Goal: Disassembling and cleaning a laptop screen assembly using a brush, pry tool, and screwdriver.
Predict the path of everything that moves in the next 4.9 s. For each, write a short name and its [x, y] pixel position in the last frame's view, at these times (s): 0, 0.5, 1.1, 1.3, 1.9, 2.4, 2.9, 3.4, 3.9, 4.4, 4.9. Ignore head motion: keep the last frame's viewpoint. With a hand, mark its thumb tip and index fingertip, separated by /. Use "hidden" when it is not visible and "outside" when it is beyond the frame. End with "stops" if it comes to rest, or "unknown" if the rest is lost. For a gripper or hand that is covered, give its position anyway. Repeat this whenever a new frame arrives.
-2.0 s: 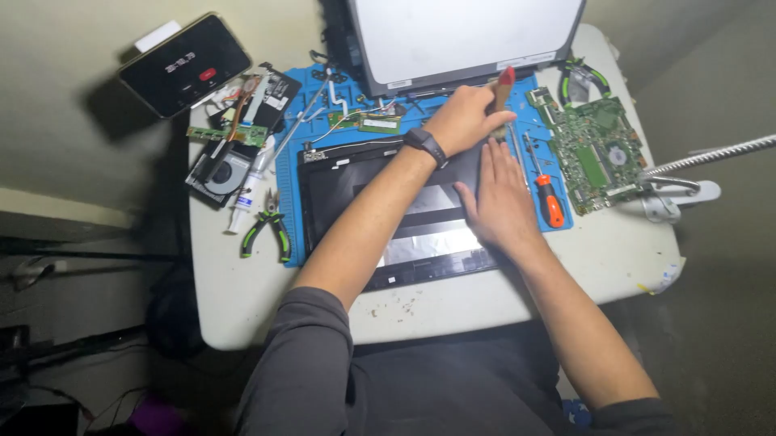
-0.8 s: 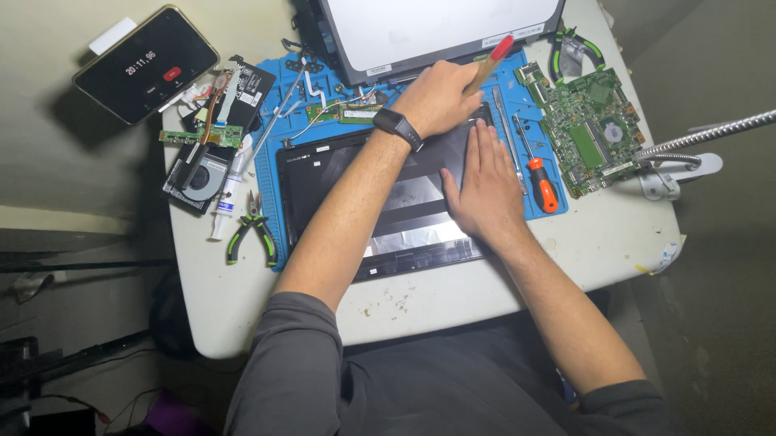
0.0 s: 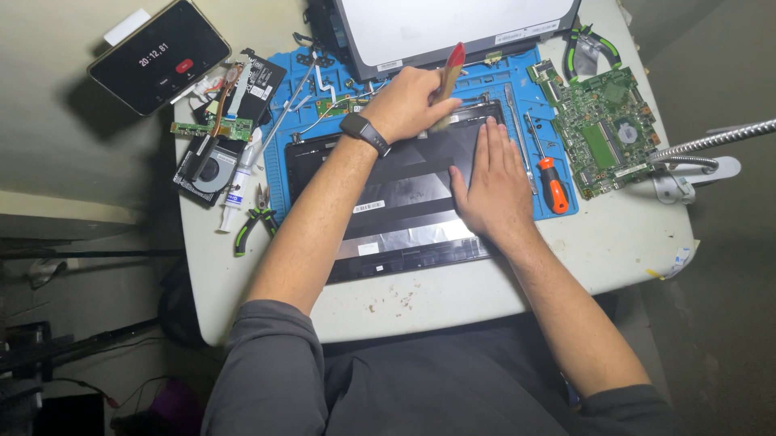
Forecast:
wooden brush with red-tipped handle: [447, 82] [425, 93] [385, 99] [378, 101] [324, 112] [308, 119] [295, 120] [375, 109] [497, 90] [503, 86] [523, 136]
left hand: [460, 100]/[432, 106] [440, 110]/[417, 113] [402, 113]/[365, 128] [397, 115]/[380, 129] [346, 125]/[336, 128] [328, 131]/[326, 131] [316, 126]/[311, 136] [391, 119]/[385, 122] [512, 103]/[500, 104] [514, 99]/[489, 106] [540, 155]/[521, 157]
right hand: [454, 168]/[485, 126] [455, 167]/[487, 126] [456, 167]/[486, 125] [456, 167]/[486, 125] [452, 169]/[484, 132] [451, 168]/[484, 132] [455, 167]/[485, 125] [451, 170]/[484, 131] [448, 171]/[481, 131] [478, 264]/[537, 219] [510, 252]/[555, 223]

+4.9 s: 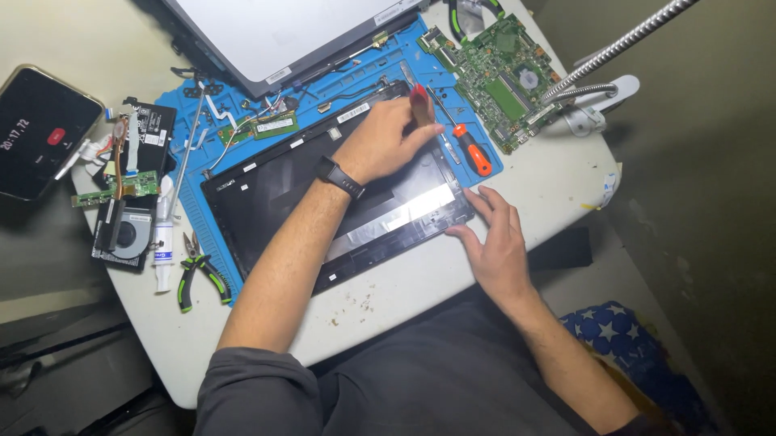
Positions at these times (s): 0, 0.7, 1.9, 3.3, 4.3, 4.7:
wooden brush with red-tipped handle: [422, 111] [475, 199] [357, 81] [186, 164] [269, 124] [310, 118]
left hand: [443, 126]/[429, 132] [487, 218]/[473, 216] [374, 89]/[357, 106] [208, 165]/[193, 197] [291, 126]/[278, 150] [329, 121]/[326, 140]
right hand: [448, 227]/[481, 187] [456, 228]/[493, 185] [445, 231]/[452, 212] stops

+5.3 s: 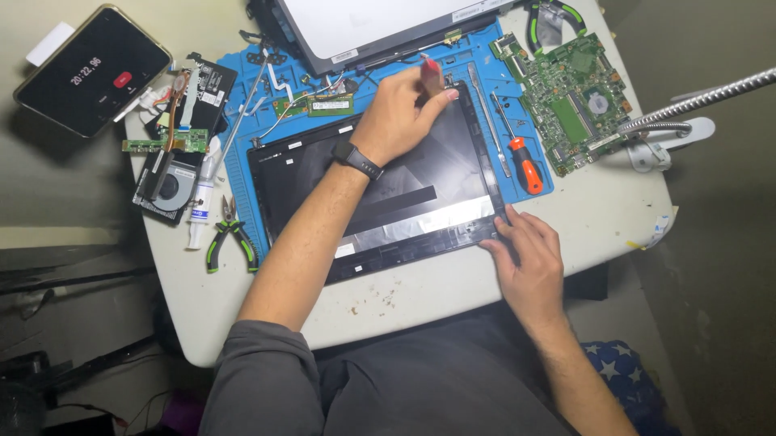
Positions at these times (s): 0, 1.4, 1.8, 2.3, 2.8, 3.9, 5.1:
wooden brush with red-tipped handle: [433, 81] [334, 248] [159, 341] outside [90, 401] [234, 298] [264, 264]
black laptop screen bezel frame: [376, 189] [376, 189] [376, 189] [344, 194] [385, 125] [358, 177] [382, 171]
left hand: [453, 90]/[440, 104] [346, 267]/[330, 270] [204, 312]/[212, 303] [71, 421]/[94, 397] [110, 387]/[130, 370] [257, 279]/[255, 288] [284, 256]/[274, 260]
right hand: [482, 242]/[496, 223] [479, 239]/[497, 219] [390, 283]/[389, 228] [424, 260]/[380, 243] [437, 219]/[438, 191] [378, 295]/[369, 260] [350, 273]/[334, 257]

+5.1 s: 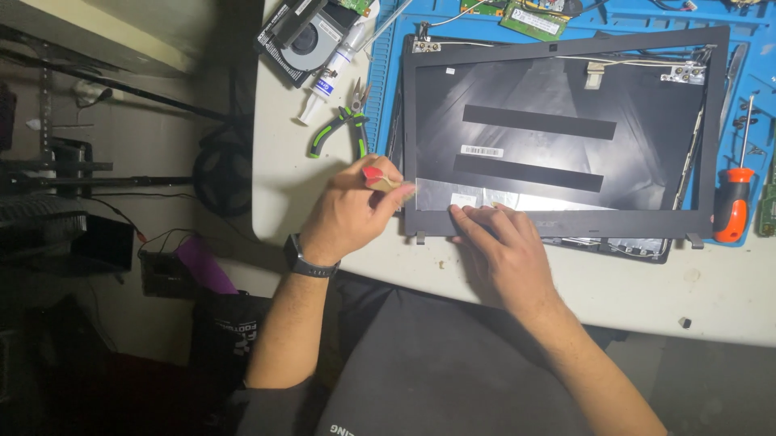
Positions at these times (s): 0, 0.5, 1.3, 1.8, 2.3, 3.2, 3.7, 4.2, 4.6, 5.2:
wooden brush with red-tipped handle: [386, 185] [401, 167] [396, 160] [389, 161] [390, 162] [414, 38] [476, 31] [662, 4] [610, 1] outside
black laptop screen bezel frame: [557, 139] [557, 138] [552, 143] [535, 147] [533, 145] [558, 149] stops
left hand: [412, 186]/[397, 185] [419, 174]/[404, 175] [431, 166]/[409, 164] [423, 166]/[403, 163] [425, 168]/[405, 165] [434, 51]/[414, 53] [502, 51]/[480, 39] [667, 37]/[640, 33] [615, 33]/[581, 33] outside
right hand: [459, 232]/[451, 208] [422, 250]/[446, 204] [467, 250]/[483, 210] [690, 253]/[700, 228] [686, 254]/[699, 227] [468, 278]/[471, 222] [471, 277]/[470, 221] [476, 278]/[476, 226] stops

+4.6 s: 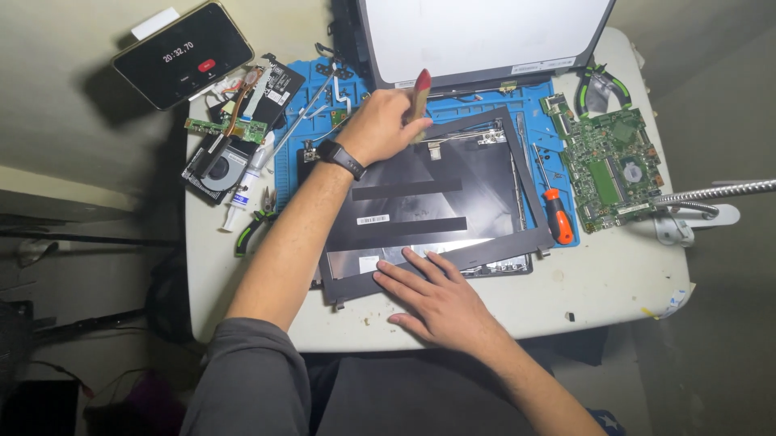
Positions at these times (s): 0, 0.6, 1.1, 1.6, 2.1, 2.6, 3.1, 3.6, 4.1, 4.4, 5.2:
wooden brush with red-tipped handle: [418, 103] [538, 81] [547, 143] [571, 197] [524, 227] [490, 246] [457, 252] [382, 269] [343, 276] [329, 278] [307, 236]
left hand: [431, 121]/[409, 125] [544, 108]/[526, 103] [555, 174]/[540, 156] [575, 224]/[559, 210] [525, 252]/[511, 242] [499, 260]/[484, 252] [470, 273]/[453, 259] [390, 290]/[378, 281] [354, 292]/[336, 291] [342, 290]/[330, 294] [320, 249]/[313, 251]
right hand: [389, 318]/[376, 274] [393, 318]/[379, 277] [393, 320]/[379, 279] [392, 319]/[384, 282] [392, 315]/[383, 280] [394, 315]/[386, 299] [472, 279]/[497, 250] [463, 276]/[498, 256] stops

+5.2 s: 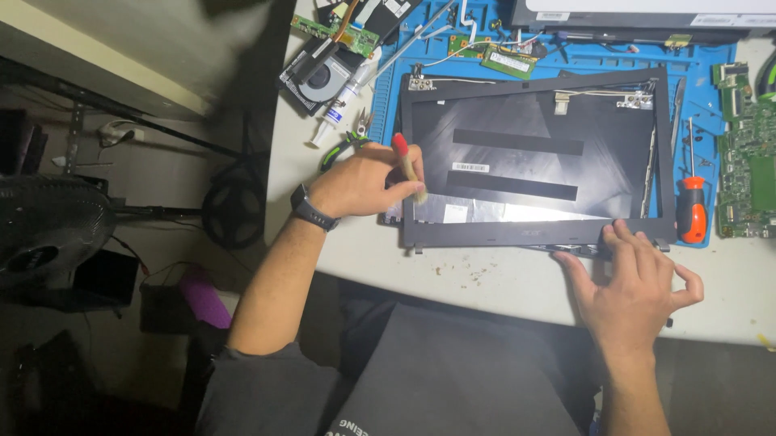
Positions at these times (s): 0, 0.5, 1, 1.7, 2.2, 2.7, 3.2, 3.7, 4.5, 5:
wooden brush with red-tipped handle: [409, 168] [414, 95] [411, 71] [509, 57] [530, 59] [658, 36] [745, 33] [720, 144] [590, 215] [472, 223]
left hand: [419, 185]/[410, 186] [430, 118]/[385, 128] [429, 83]/[419, 91] [527, 75]/[507, 96] [544, 78]/[522, 80] [661, 65]/[630, 65] [740, 68]/[722, 55] [721, 169]/[709, 153] [600, 237]/[579, 227] [482, 236]/[475, 228]

